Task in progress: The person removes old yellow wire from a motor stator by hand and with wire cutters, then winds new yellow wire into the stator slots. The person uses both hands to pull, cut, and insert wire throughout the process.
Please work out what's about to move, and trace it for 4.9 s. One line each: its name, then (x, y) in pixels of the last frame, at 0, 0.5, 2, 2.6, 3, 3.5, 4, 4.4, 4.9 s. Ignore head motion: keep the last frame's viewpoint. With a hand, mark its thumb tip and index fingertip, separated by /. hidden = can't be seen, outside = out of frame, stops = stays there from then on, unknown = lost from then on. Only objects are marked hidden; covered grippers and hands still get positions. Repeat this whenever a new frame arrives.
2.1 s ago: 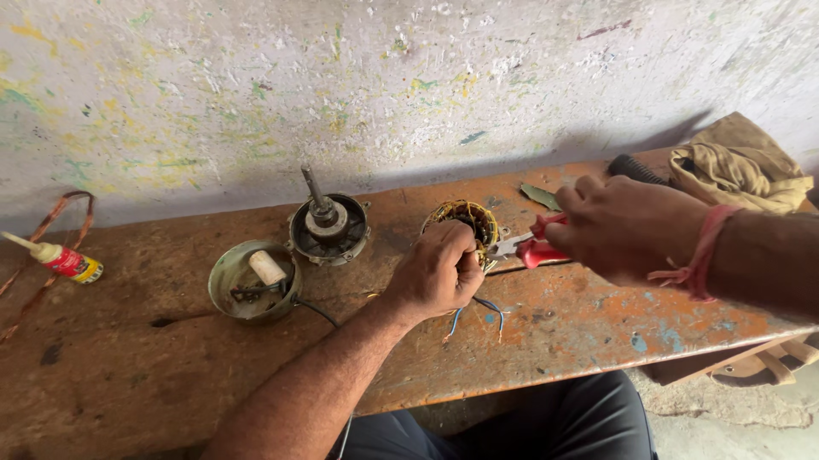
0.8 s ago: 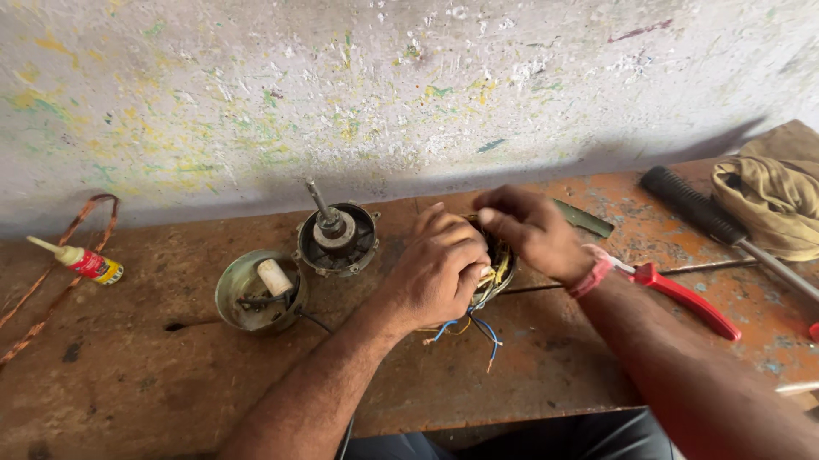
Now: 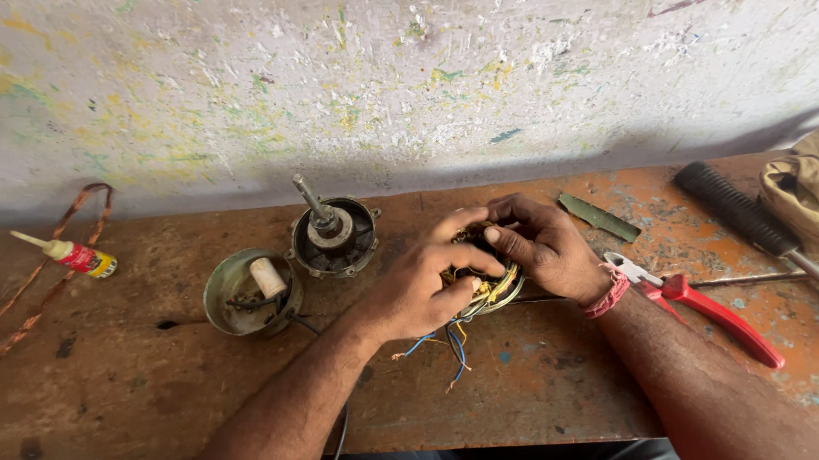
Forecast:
motor stator with yellow wiring: (484, 264) (485, 255) (496, 239) (502, 238) (503, 238) (502, 239) (509, 234) (515, 235) (516, 240)
left hand: (473, 285)/(490, 275) (475, 285)/(481, 274) (504, 264)/(489, 256) (493, 250)/(486, 251) (496, 265)/(504, 256) (491, 276)/(487, 255) (520, 251)/(502, 246) (514, 280)/(509, 252) (516, 281)/(511, 255)
right hand: (491, 235)/(483, 220) (494, 225)/(485, 216) (522, 247)/(506, 224) (525, 252)/(516, 237) (537, 237)/(518, 209) (515, 282)/(503, 237) (548, 268)/(537, 216) (542, 273)/(545, 257) (542, 277)/(550, 273)

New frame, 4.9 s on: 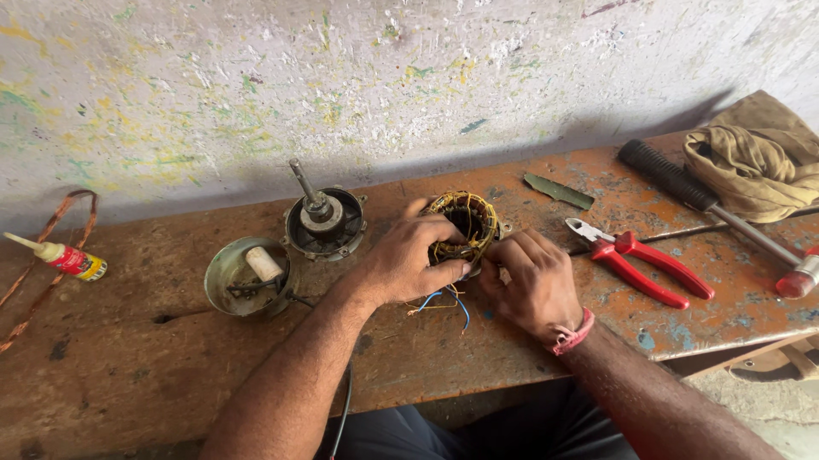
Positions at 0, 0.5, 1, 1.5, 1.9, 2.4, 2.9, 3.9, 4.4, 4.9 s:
left hand: (465, 271)/(461, 247) (469, 267)/(467, 239) (455, 233)/(459, 201) (445, 222)/(445, 186) (440, 227)/(446, 193) (438, 232)/(442, 195) (460, 286)/(450, 271) (465, 274)/(484, 247) (470, 262)/(472, 257) (466, 237)/(465, 238)
right hand: (489, 264)/(495, 259) (495, 268)/(500, 262) (493, 273)/(506, 260) (494, 273)/(501, 278) (501, 284)/(511, 269) (458, 281)/(460, 280) (509, 264)/(514, 247) (478, 292)/(486, 266) stops

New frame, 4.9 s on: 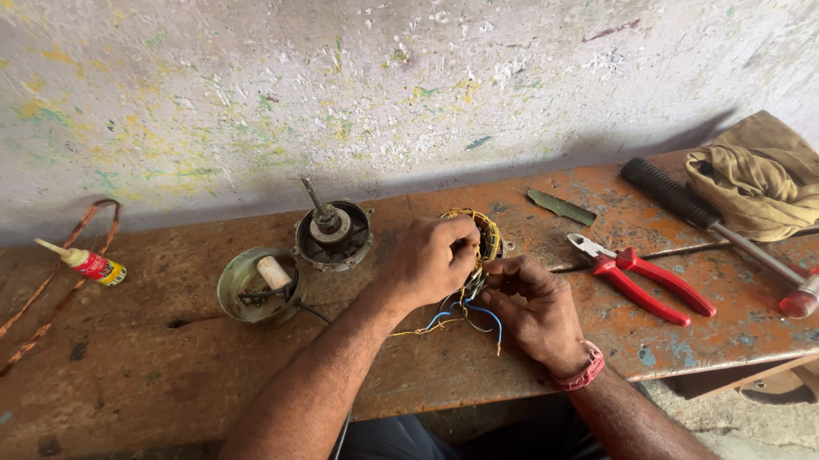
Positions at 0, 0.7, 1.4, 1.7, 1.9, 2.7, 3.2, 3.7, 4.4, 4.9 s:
motor stator with yellow wiring: (468, 247) (463, 252) (463, 253) (460, 253) (460, 254) (458, 253) (461, 245) (475, 262) (470, 262) (468, 258)
left hand: (471, 246)/(470, 247) (453, 259)/(461, 263) (458, 272)/(467, 254) (458, 270)/(468, 252) (462, 268)/(460, 257) (449, 241)/(438, 220) (452, 241)/(443, 200) (467, 242)/(471, 227) (461, 232)/(463, 218) (456, 223)/(459, 211)
right hand: (485, 298)/(486, 271) (490, 291)/(502, 274) (475, 289)/(480, 285) (485, 289)/(491, 288) (484, 292)/(490, 289) (469, 267)/(481, 222) (478, 285)/(486, 224) (479, 297)/(505, 220) (515, 286)/(529, 237) (483, 299)/(484, 290)

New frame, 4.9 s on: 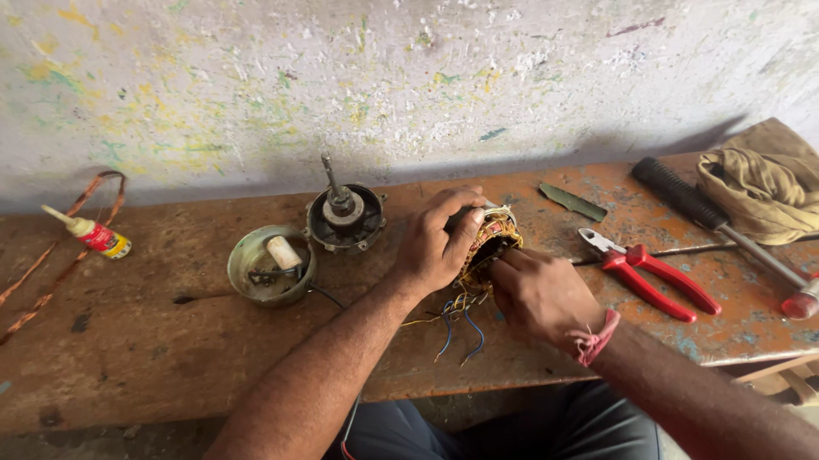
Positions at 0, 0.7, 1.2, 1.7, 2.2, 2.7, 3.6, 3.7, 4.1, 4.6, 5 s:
motor stator with yellow wiring: (486, 247) (485, 240) (469, 229) (474, 240) (478, 240) (478, 240) (481, 242) (481, 241) (482, 243) stops
left hand: (478, 211)/(479, 199) (477, 211)/(480, 199) (440, 189)/(451, 189) (439, 202)/(440, 210) (475, 240)/(478, 230) (477, 250)/(476, 247) (482, 274)/(489, 259) (484, 272)/(489, 261) (493, 234)/(491, 234) (503, 222)/(484, 217) (505, 227)/(510, 220)
right hand: (498, 289)/(499, 279) (493, 282)/(499, 272) (547, 287)/(554, 269) (518, 311)/(522, 271) (486, 294)/(477, 274) (504, 295)/(494, 278) (537, 275)/(535, 268) (532, 279)/(530, 268) (525, 285)/(527, 268) (509, 319)/(502, 286) (509, 309)/(497, 276)

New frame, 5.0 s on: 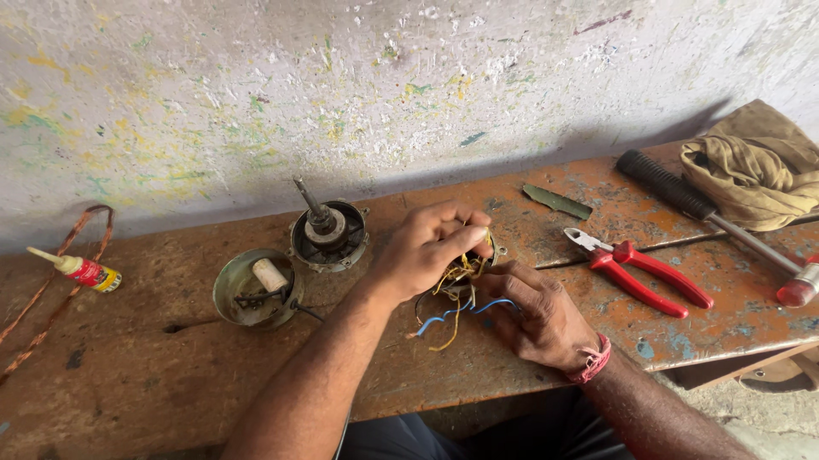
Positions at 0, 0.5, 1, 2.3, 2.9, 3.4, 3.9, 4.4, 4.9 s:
left hand: (481, 234)/(487, 225) (448, 228)/(472, 219) (454, 235)/(473, 226) (480, 256)/(487, 240) (468, 241)/(468, 173) (473, 266)/(481, 190) (467, 278)/(480, 266) (478, 335)/(463, 315) (464, 343)/(458, 332)
right hand: (493, 315)/(477, 283) (477, 306)/(472, 283) (494, 281)/(501, 271) (553, 271)/(526, 259) (465, 342)/(454, 303) (500, 331)/(505, 317) (543, 219)/(543, 216) (613, 280)/(563, 256) outside/(524, 427)

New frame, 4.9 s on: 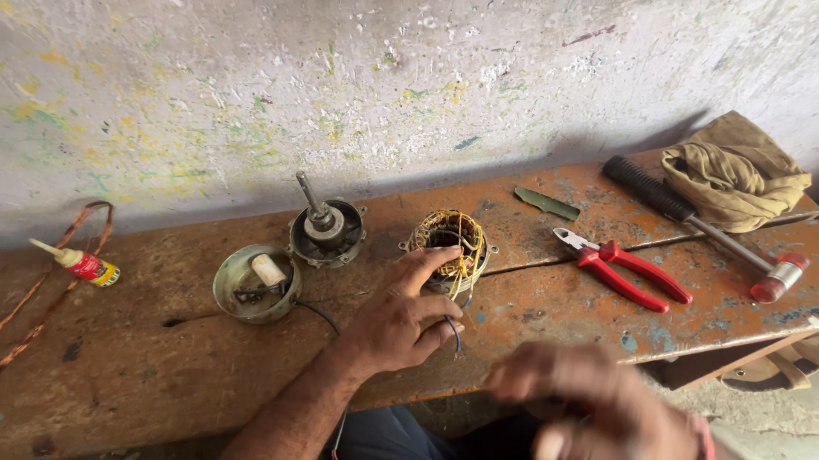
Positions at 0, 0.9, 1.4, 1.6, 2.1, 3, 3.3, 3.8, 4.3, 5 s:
red-handled wire cutters: (616, 262) (610, 263) (612, 264) (614, 264) (612, 264) (603, 263) (567, 298) (523, 248) (542, 247) (544, 252)
left hand: (459, 333)/(453, 323) (465, 256)/(462, 255) (454, 259)/(460, 259) (464, 256)/(459, 261) (463, 248)/(455, 258) (460, 256)/(453, 263) (460, 258)/(452, 260) (444, 277)/(455, 263) (460, 283)/(470, 255) (456, 273)/(470, 249)
right hand: (556, 437)/(516, 403) (603, 290)/(624, 272) (605, 289)/(626, 274) (606, 291)/(627, 274) (605, 290)/(626, 275) (598, 282)/(610, 261) (578, 331)/(579, 296) (551, 267)/(561, 240) (577, 270)/(581, 242) (585, 277)/(577, 254)

